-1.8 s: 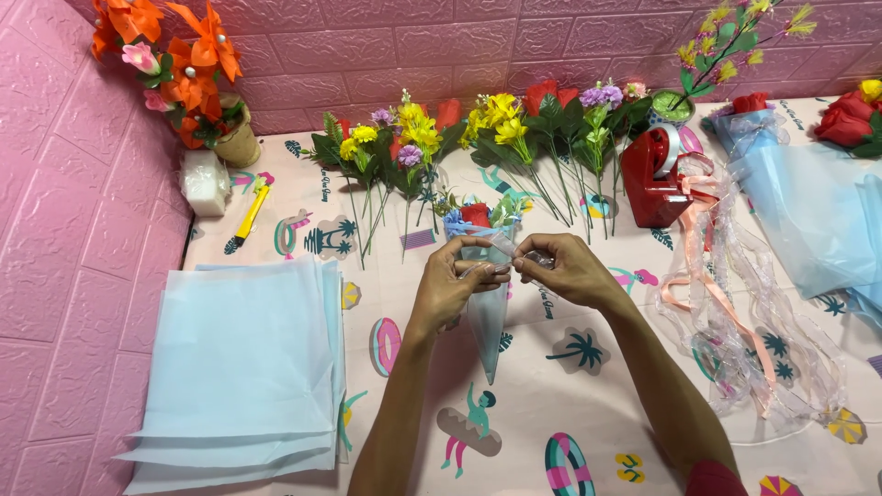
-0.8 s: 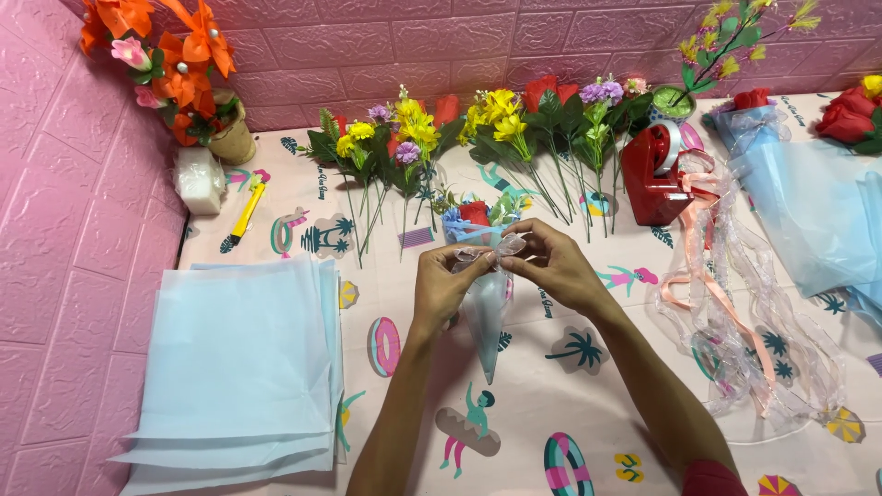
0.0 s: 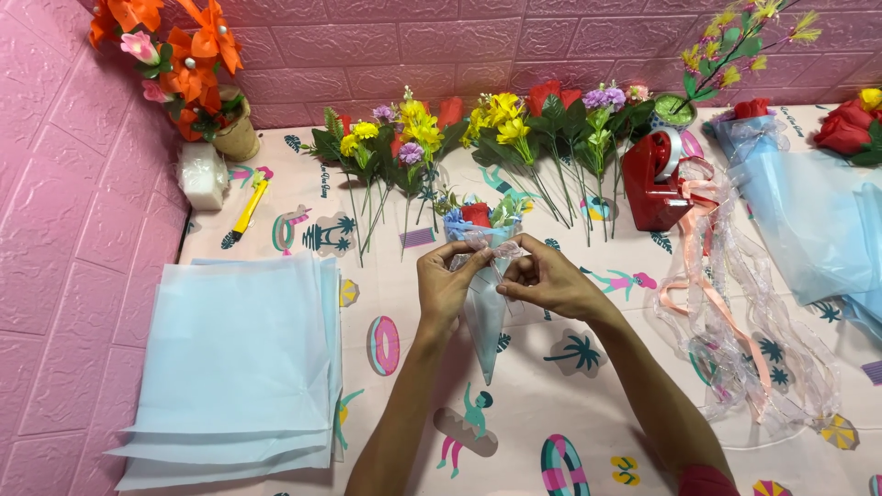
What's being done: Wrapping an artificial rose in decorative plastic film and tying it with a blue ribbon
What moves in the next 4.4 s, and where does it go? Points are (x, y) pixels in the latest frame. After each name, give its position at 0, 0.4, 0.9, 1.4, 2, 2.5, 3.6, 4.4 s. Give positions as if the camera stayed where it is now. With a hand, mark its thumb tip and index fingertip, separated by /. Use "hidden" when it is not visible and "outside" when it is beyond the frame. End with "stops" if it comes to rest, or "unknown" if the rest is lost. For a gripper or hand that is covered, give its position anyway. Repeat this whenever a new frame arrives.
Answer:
left hand: (491, 250)/(484, 242) (491, 250)/(485, 244) (504, 262)/(496, 255) (491, 257)/(483, 252) (491, 252)/(487, 240) (475, 248)/(475, 246) (488, 264)/(474, 241) (489, 270)/(483, 250)
right hand: (501, 292)/(493, 255) (509, 257)/(499, 237) (510, 279)/(507, 284) (503, 288)/(506, 292) (503, 254)/(499, 248) (513, 254)/(506, 250) (487, 279)/(484, 238) (494, 260)/(493, 256)

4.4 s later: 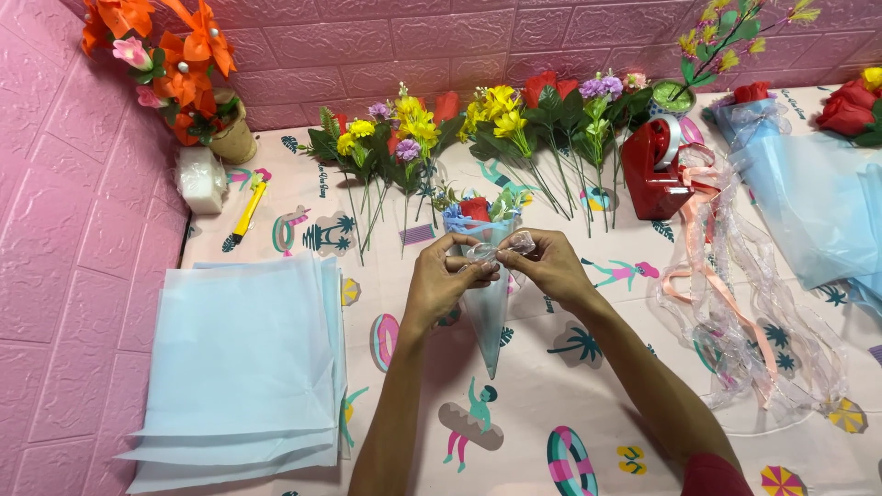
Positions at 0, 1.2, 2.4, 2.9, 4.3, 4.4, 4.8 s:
sheer ribbon bow: (495, 252) (485, 253) (484, 248) (468, 260) stops
left hand: (489, 264)/(482, 244) (481, 256)/(470, 256) (489, 253)/(472, 229) (477, 254)/(461, 231) (455, 263)/(449, 256) stops
right hand: (494, 255)/(492, 250) (486, 286)/(481, 268) (488, 265)/(479, 263) (480, 272)/(474, 283) (648, 185)/(649, 178) (699, 177)/(700, 178) (696, 182)/(678, 191)

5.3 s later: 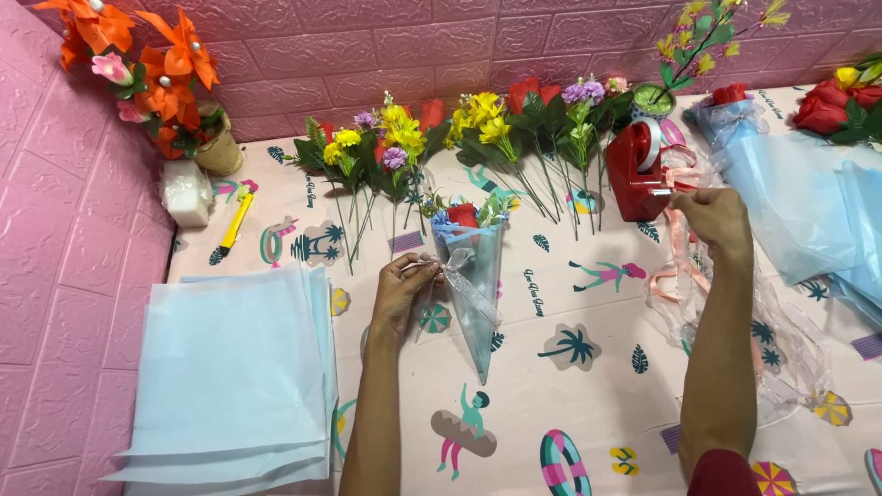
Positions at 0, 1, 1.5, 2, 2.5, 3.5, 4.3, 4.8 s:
sheer ribbon bow: (451, 271) (456, 268) (467, 267) (469, 264) (472, 265) stops
piece of clear tape: (663, 192) (466, 269) (477, 262) (488, 254) (485, 258) hidden hidden hidden
left hand: (439, 268)/(430, 261) (455, 264)/(448, 260) (468, 267)/(461, 265) (468, 263)/(459, 261) (471, 265)/(467, 258) (474, 262)/(471, 259) (479, 266)/(472, 263) (485, 266)/(478, 262)
right hand: (676, 199)/(673, 213) (465, 275)/(491, 215) (477, 262)/(497, 215) (492, 249)/(512, 210) (490, 253)/(505, 213) (483, 265)/(493, 237) (481, 264)/(496, 251) (484, 266)/(505, 253)

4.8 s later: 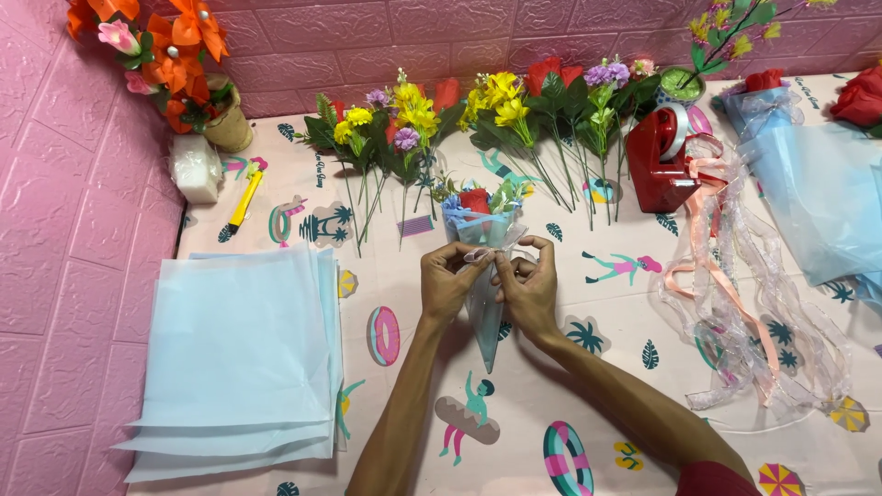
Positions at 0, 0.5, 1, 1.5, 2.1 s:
sheer ribbon bow: (489, 256) (480, 251) (482, 254) (483, 246) (475, 244)
left hand: (499, 255)/(491, 251) (483, 250)/(476, 247) (478, 252)/(473, 249) (474, 247)/(469, 245) (473, 245)/(467, 244)
right hand: (498, 256)/(520, 242) (495, 246)/(515, 203) (495, 258)/(500, 258) (504, 244)/(500, 239) (509, 240)/(478, 235)

